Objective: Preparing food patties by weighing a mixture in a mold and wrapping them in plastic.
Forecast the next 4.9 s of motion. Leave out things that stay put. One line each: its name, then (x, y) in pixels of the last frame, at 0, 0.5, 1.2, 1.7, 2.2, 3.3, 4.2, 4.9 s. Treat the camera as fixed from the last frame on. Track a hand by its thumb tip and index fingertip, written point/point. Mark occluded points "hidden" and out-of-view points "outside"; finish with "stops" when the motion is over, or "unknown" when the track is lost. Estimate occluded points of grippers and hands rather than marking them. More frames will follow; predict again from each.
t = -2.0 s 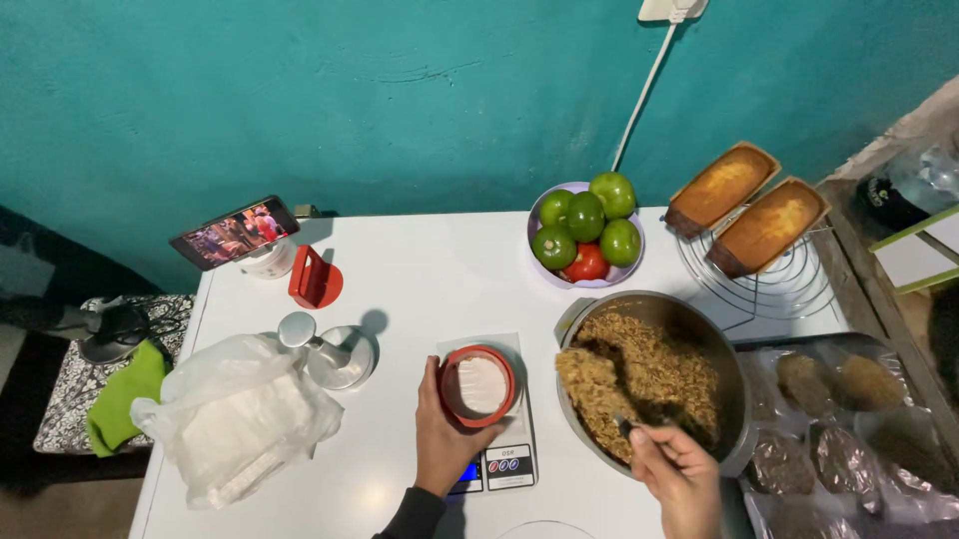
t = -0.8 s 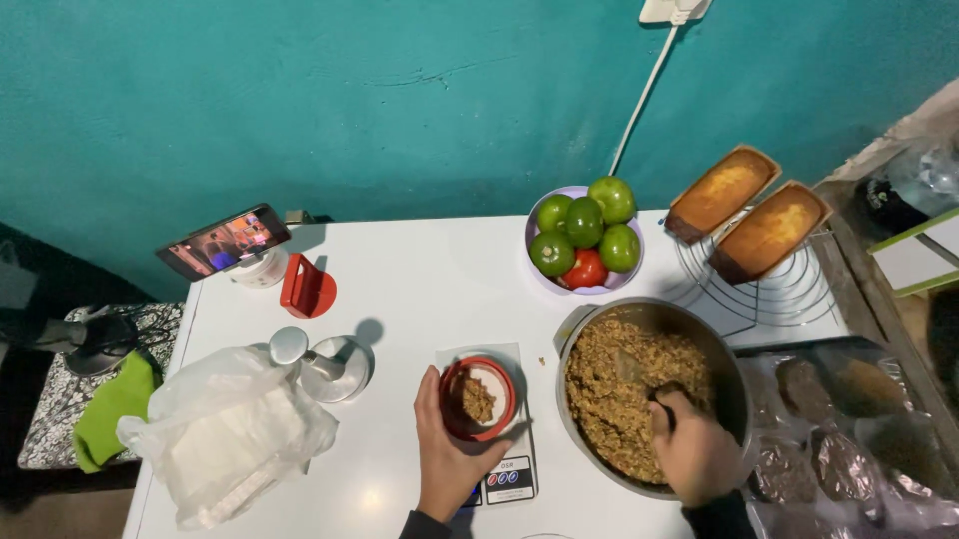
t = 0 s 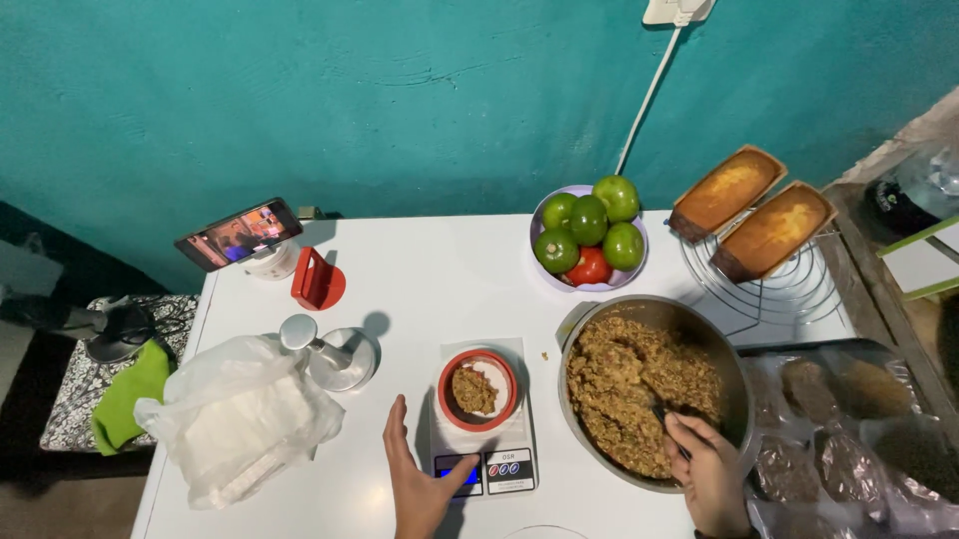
metal spoon with black handle: (659, 409) (551, 415) (504, 420) (506, 396) (639, 383) (621, 350) (666, 414) (672, 417)
left hand: (476, 455)/(399, 398) (494, 444)/(421, 371) (500, 428)/(429, 362) (502, 428)/(430, 361) (504, 435)/(429, 364) (465, 466)/(397, 413) (372, 463)/(367, 426) (378, 465)/(374, 430)
right hand: (673, 421)/(665, 419) (574, 444)/(574, 430) (514, 441)/(513, 425) (520, 419)/(515, 401) (648, 400)/(649, 378) (630, 353)/(628, 341) (685, 428)/(684, 420) (686, 432)/(691, 424)

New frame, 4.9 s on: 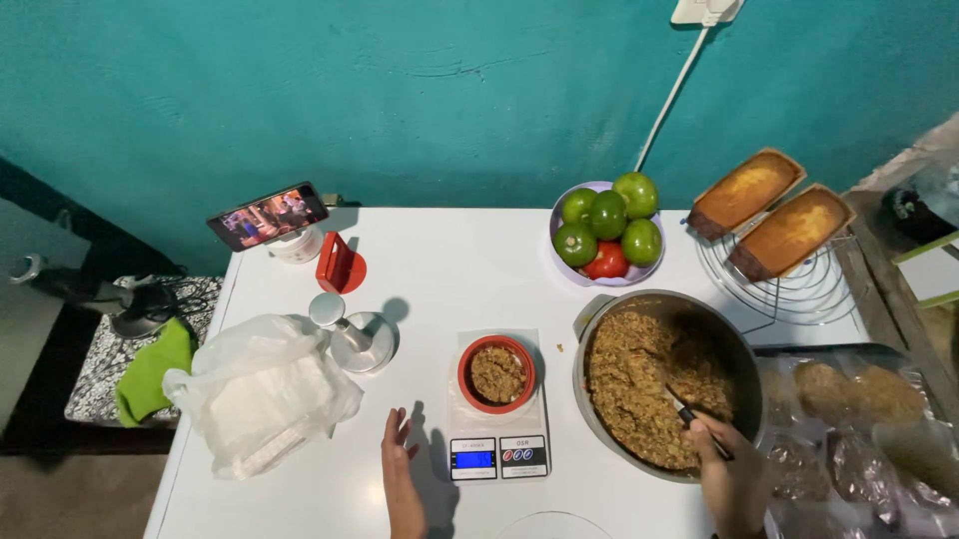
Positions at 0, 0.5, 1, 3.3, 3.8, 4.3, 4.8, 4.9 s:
metal spoon with black handle: (682, 409) (680, 401) (527, 397) (724, 448) (716, 443) (706, 438) (694, 432) (630, 407)
left hand: (393, 442)/(388, 411) (399, 442)/(396, 417) (407, 450)/(407, 426) (278, 444)/(263, 430) (282, 442)/(272, 434) (302, 465)/(279, 452) (408, 440)/(378, 400) (454, 429)/(411, 372)
right hand: (695, 424)/(700, 417) (703, 432)/(694, 422) (544, 413)/(546, 402) (747, 477)/(753, 458) unknown

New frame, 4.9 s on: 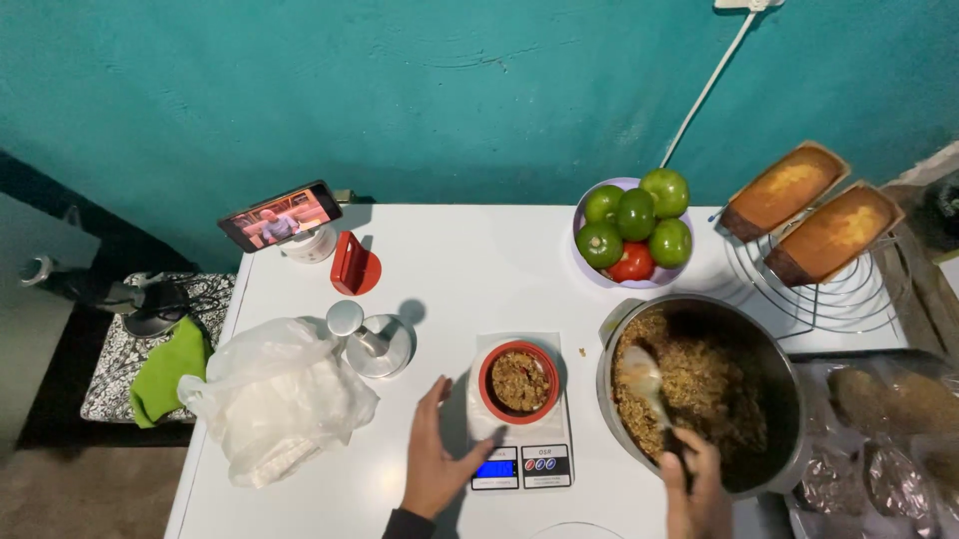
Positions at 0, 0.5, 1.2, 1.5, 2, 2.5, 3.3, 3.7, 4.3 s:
metal spoon with black handle: (661, 415) (545, 391) (534, 407) (550, 384) (555, 395) (541, 366) (534, 392) (545, 375) (536, 355)
left hand: (481, 437)/(437, 378) (534, 430)/(482, 342) stops
right hand: (671, 457)/(678, 438) (566, 418)/(564, 393) (555, 430)/(557, 408) (572, 414)/(570, 397) (593, 403)/(583, 384) (573, 354)/(563, 349) (565, 416)/(559, 386) (565, 356)/(549, 358) (564, 357)/(550, 345)

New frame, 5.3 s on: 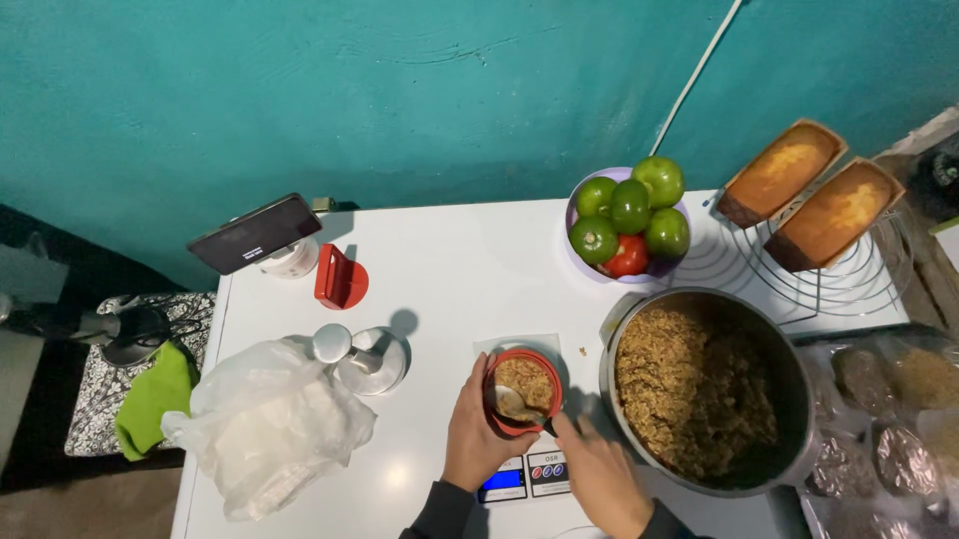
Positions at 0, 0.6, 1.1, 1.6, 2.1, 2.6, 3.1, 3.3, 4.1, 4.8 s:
metal spoon with black handle: (535, 418) (543, 382) (550, 390) (557, 397) (546, 403) (554, 415) (551, 382) (549, 381) (554, 386) (558, 380)
red ring mold: (523, 389) (522, 396) (518, 408) (521, 392) stops
left hand: (539, 436)/(480, 353) (536, 441)/(480, 355) (535, 439)/(494, 373) (536, 439)/(479, 353) stops
right hand: (571, 443)/(563, 409) (539, 352)/(533, 359) (502, 374)/(513, 374) (589, 431)/(588, 409) (572, 452)/(563, 416) (598, 455)/(580, 418) (599, 369)/(575, 369) (575, 355)/(560, 360) (587, 383)/(574, 376) (593, 373)/(564, 367)

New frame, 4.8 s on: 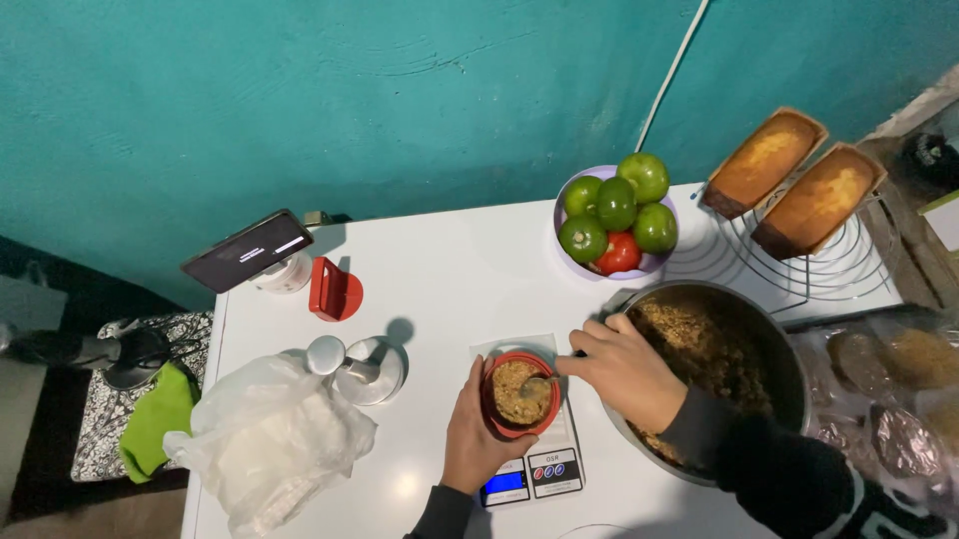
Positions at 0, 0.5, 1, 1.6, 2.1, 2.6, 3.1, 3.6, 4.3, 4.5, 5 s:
metal spoon with black handle: (551, 377) (665, 361) (762, 451) stops
red ring mold: (520, 394) (521, 393) (515, 392) (511, 395) (511, 386) (524, 361) (517, 402) (416, 310) (413, 298) stops
clear plastic sheet: hidden hidden hidden hidden hidden hidden hidden hidden (360, 519) (426, 529) (519, 476)
left hand: (537, 439)/(476, 355) (539, 444)/(473, 354) (403, 478)/(394, 464) (478, 424)/(472, 391) (483, 421)/(471, 385) (420, 469)/(402, 442) (297, 491)/(257, 484) (283, 495)/(284, 484) outside outside (499, 482)/(492, 418)
right hand: (590, 370)/(560, 365) (648, 432)/(624, 389) (722, 515)/(722, 475) (509, 444)/(520, 343) (505, 436)/(528, 333) (546, 398)/(546, 314) (577, 372)/(515, 380) (447, 268)/(411, 325) (432, 424)/(422, 422) outside/(438, 494) (551, 471)/(557, 439)

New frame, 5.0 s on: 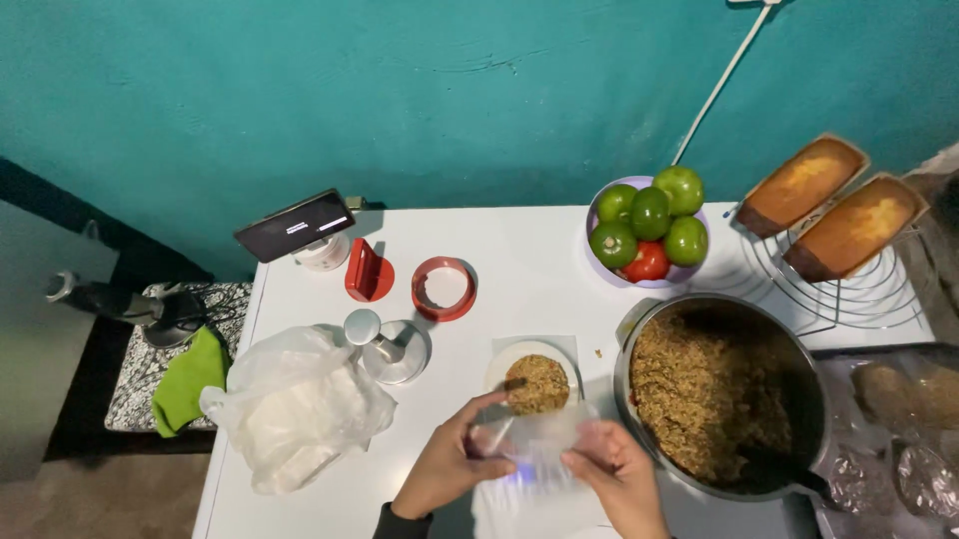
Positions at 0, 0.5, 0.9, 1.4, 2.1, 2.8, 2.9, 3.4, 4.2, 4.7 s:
round brown patty: (536, 385) (536, 385) (536, 385) (536, 385) (536, 385) (536, 385) (536, 385) (538, 391) (593, 526) outside
clear plastic sheet: (535, 385) (535, 385) (535, 385) (535, 385) (535, 385) (537, 394) (536, 395) (533, 398) (580, 516) outside
clear plastic sheet: (536, 464) (535, 373) (530, 380) (524, 385) (535, 385) (537, 390) (537, 391) (535, 394) (588, 517) outside
left hand: (516, 468)/(514, 407) (498, 384)/(483, 364) (519, 430)/(497, 423) (517, 430)/(494, 424) (478, 433)/(459, 420) (500, 340)/(493, 353) (505, 342)/(494, 358) (506, 345)/(500, 354) (528, 460)/(523, 465) outside
right hand: (565, 466)/(572, 437) (583, 368)/(594, 334) (541, 340)/(530, 321) (520, 389)/(520, 343) (491, 411)/(518, 354) (574, 450)/(589, 437) (568, 441)/(579, 437) (566, 432)/(567, 436) outside outside

